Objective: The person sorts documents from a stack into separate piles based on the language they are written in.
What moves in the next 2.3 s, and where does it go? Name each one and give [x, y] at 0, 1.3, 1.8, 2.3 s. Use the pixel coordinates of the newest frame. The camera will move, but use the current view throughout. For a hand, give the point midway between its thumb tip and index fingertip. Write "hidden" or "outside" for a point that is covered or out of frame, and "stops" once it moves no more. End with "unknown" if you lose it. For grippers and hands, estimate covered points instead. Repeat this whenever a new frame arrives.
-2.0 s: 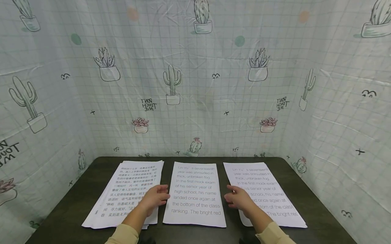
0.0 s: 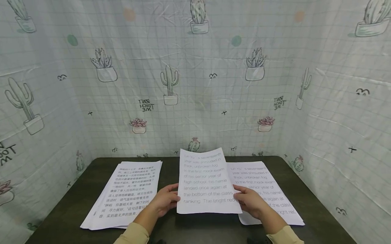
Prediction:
white sheet with English text: [205, 182] [247, 182] [255, 186] [258, 190]
left hand: [187, 191] [228, 192] [238, 195] [242, 198]
right hand: [239, 191] [281, 195] [292, 197] [297, 198]

